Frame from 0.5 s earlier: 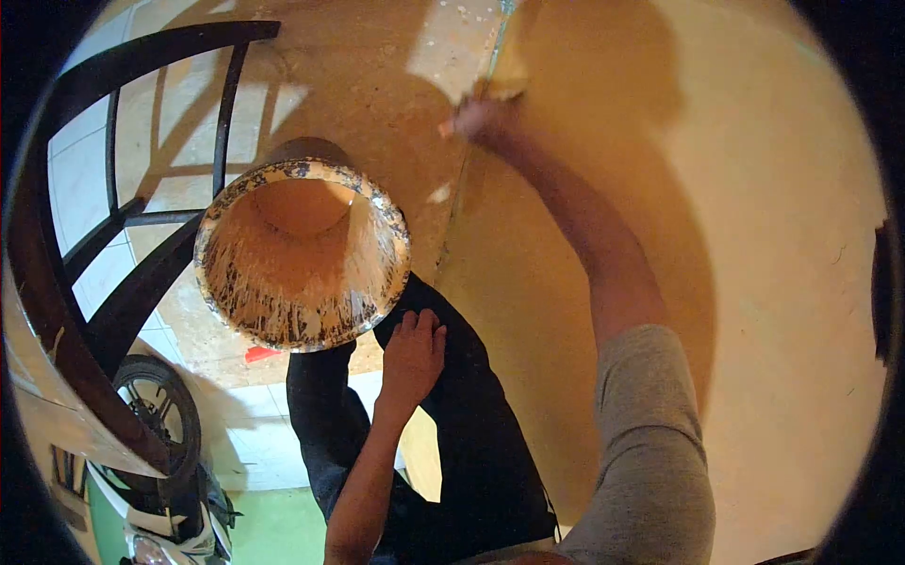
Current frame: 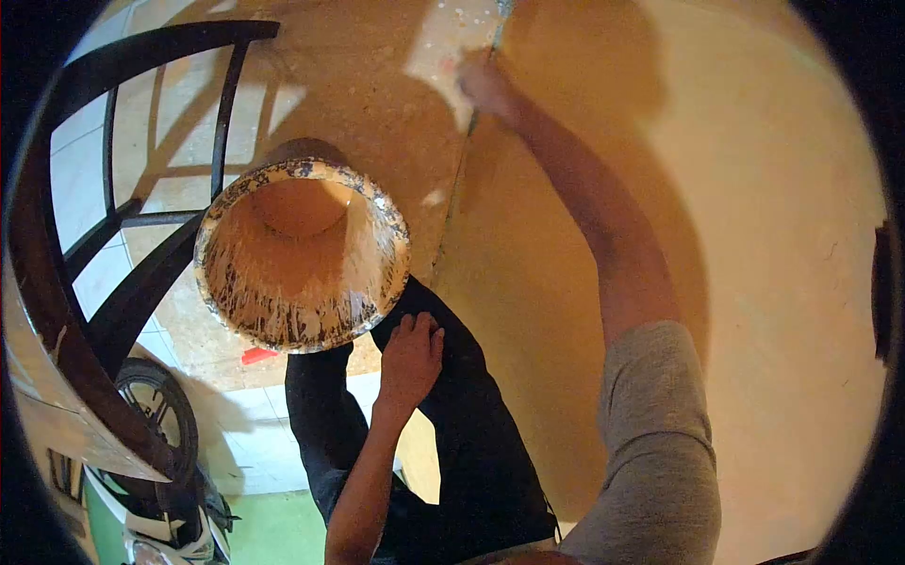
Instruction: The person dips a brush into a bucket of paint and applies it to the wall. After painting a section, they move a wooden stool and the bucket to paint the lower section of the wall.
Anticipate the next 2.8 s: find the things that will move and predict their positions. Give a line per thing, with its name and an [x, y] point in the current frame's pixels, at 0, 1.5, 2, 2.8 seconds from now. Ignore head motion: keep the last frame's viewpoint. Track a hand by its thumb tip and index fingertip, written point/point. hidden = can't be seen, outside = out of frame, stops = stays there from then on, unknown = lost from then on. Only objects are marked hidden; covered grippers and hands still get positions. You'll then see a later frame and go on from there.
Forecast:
paintbrush with orange handle: [481, 62] outside [732, 3] [509, 1]
right hand: [452, 76]/[458, 74] outside outside outside

